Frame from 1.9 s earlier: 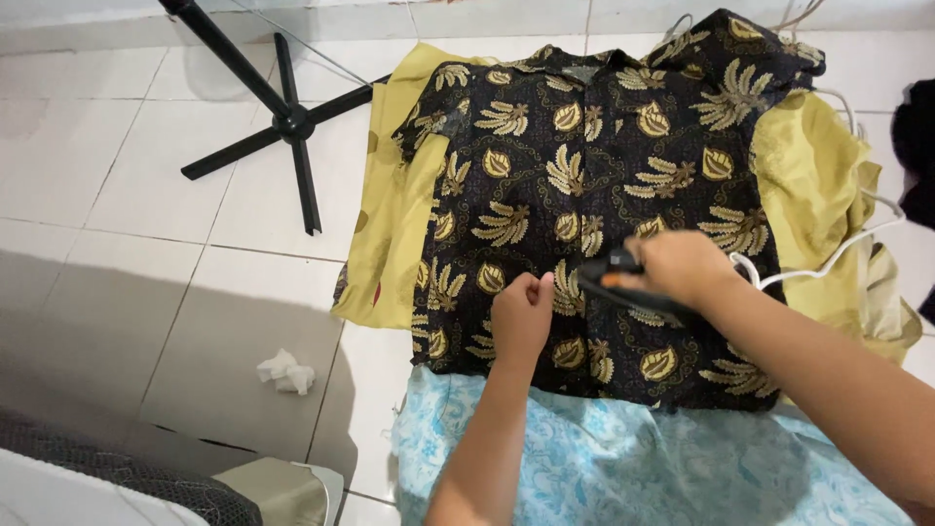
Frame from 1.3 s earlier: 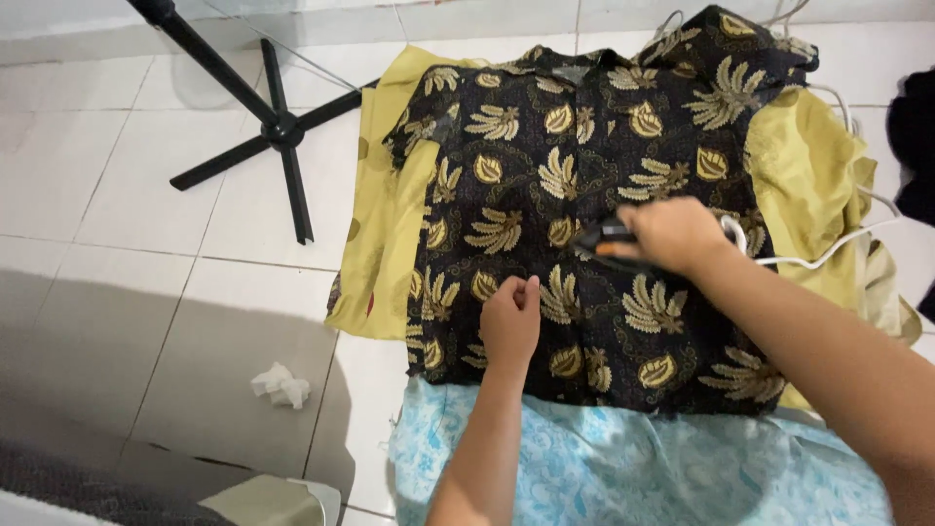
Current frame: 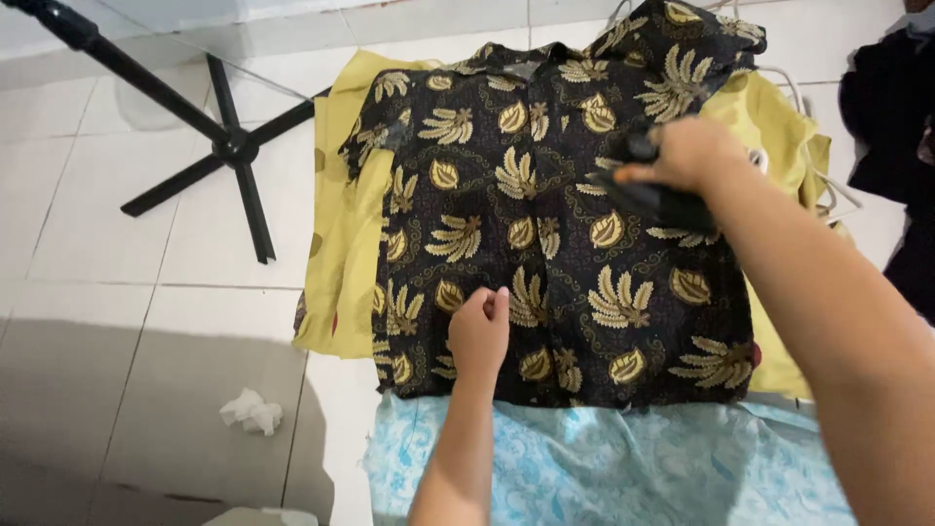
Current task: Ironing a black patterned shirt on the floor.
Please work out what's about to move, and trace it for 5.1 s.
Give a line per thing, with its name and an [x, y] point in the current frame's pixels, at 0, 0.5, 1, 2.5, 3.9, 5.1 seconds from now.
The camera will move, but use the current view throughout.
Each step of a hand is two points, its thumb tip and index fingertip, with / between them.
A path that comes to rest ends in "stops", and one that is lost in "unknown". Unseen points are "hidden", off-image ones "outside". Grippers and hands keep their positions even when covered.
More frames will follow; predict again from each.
black clothes iron: [660, 187] [620, 313] [603, 304] [486, 184] [418, 277] hidden
black shirt with gold leaf pattern: [552, 222] [552, 222] [552, 222] [555, 201] [573, 185] [530, 197]
left hand: [504, 290]/[498, 311] [488, 295]/[485, 317] [479, 291]/[476, 312] [377, 292]/[375, 304] [387, 335]/[389, 334] [382, 332]/[377, 337]
right hand: [615, 184]/[658, 156] [587, 321]/[618, 291] [565, 310]/[600, 283] [446, 180]/[491, 154] [395, 291]/[425, 262] unknown

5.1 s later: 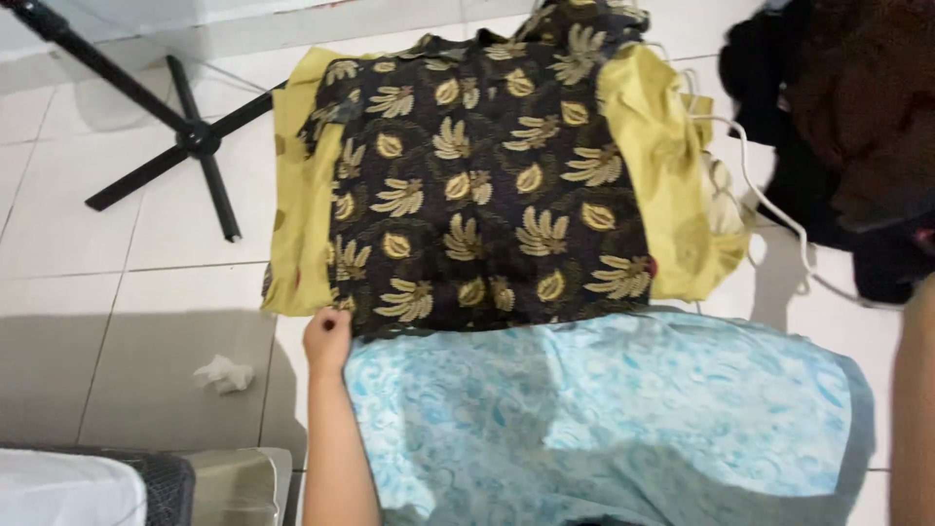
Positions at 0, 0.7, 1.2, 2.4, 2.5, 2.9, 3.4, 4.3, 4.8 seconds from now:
black clothes iron: hidden [899, 287] [911, 309] hidden hidden hidden hidden hidden hidden
black shirt with gold leaf pattern: [475, 183] [458, 181] [476, 184] [498, 205] [496, 205] [489, 207] [488, 209] [491, 204] [493, 202]
left hand: [345, 314]/[341, 320] [344, 320]/[336, 319] [341, 321]/[327, 313] [352, 311]/[343, 312] [349, 311]/[339, 312] [351, 319]/[341, 318] [351, 318]/[345, 317] [501, 338]/[490, 325] [493, 336]/[496, 330]

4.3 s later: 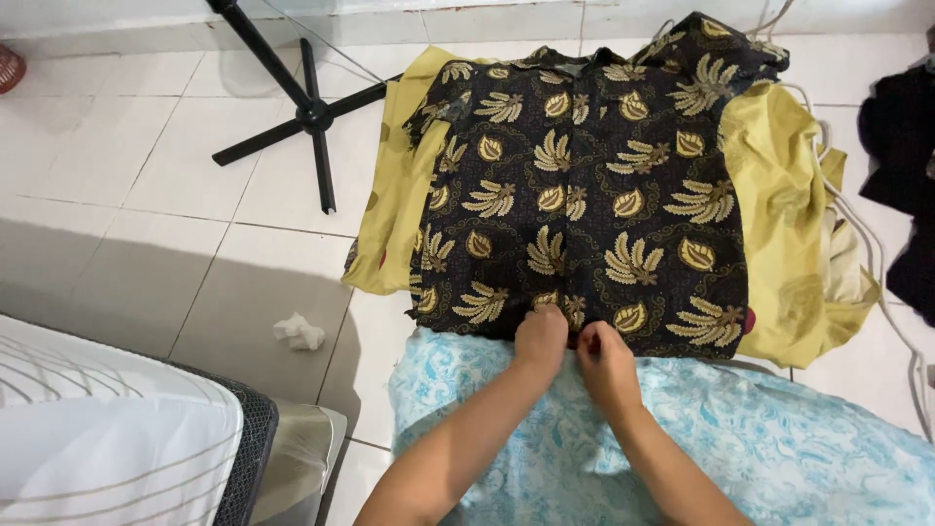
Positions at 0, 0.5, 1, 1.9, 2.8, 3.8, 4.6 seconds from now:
left hand: [556, 334]/[547, 318] [551, 327]/[555, 322] [553, 334]/[557, 326] [433, 269]/[395, 262] [432, 261]/[445, 263] [434, 267]/[414, 261] [583, 321]/[571, 318]
right hand: [577, 343]/[586, 335] [581, 340]/[589, 330] [569, 329]/[592, 320] [551, 346]/[556, 334] [544, 354]/[557, 338] [575, 359]/[576, 348] [574, 361]/[574, 351]

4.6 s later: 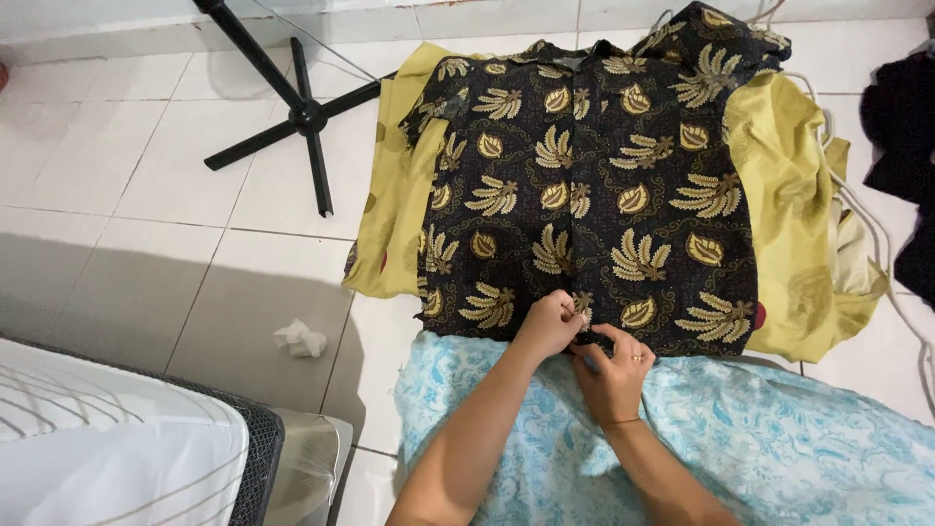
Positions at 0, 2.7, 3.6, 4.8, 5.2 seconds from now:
black shirt with gold leaf pattern: [581, 199] [603, 135] [592, 217] [575, 195] [573, 199]
right hand: [577, 357]/[577, 347] [851, 58]/[845, 37] [759, 247]/[774, 245] [701, 237]/[714, 218] [643, 145]/[642, 119]

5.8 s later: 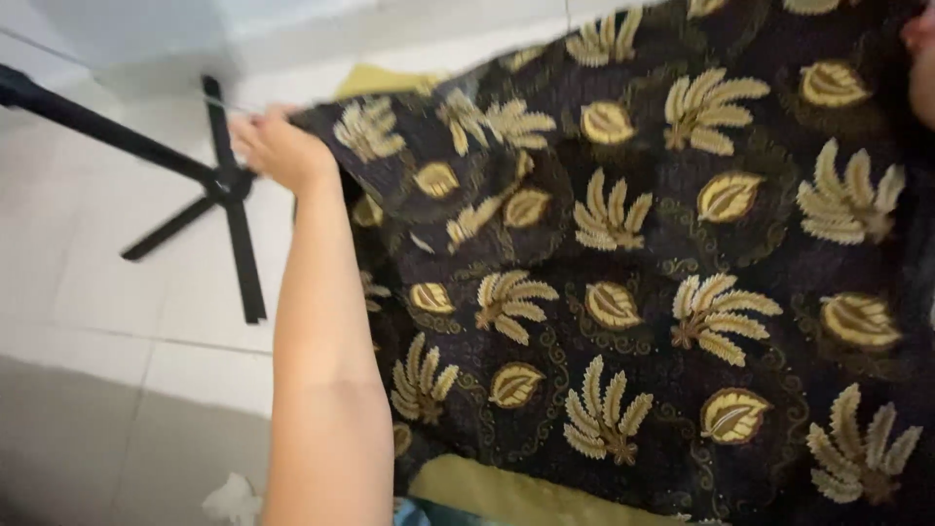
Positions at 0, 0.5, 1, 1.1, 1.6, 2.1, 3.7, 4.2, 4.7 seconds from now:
black shirt with gold leaf pattern: [628, 270] [637, 304] stops
left hand: [292, 118]/[293, 113] [511, 293]/[514, 247] [519, 356]/[495, 303] [571, 387]/[545, 322] [617, 522]/[606, 451] outside unknown
right hand: [900, 34]/[883, 44] [652, 293]/[642, 221] [609, 269]/[603, 222] [545, 329]/[532, 296] [836, 299]/[900, 249] outside outside outside outside

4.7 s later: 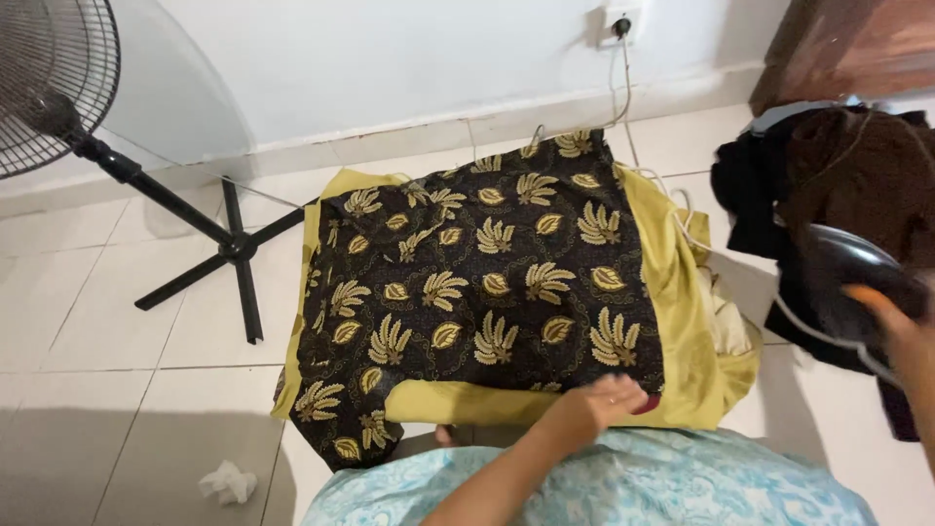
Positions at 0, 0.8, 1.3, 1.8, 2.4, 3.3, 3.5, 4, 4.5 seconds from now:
black clothes iron: [865, 278] [619, 263] [628, 273] [639, 284] [629, 290] [585, 327] [590, 301] [623, 332] [630, 346]
left hand: [611, 406]/[637, 391] [487, 431]/[491, 448] [470, 448]/[470, 441] [451, 402]/[456, 394] [464, 385]/[461, 383] [460, 350]/[443, 359] stops
right hand: [852, 295]/[870, 295] [611, 270]/[645, 248] [617, 277]/[653, 261] [624, 288]/[659, 268] [595, 291]/[637, 266] [564, 348]/[594, 326] [564, 316]/[597, 300] [608, 354]/[642, 341] [609, 364]/[639, 344]

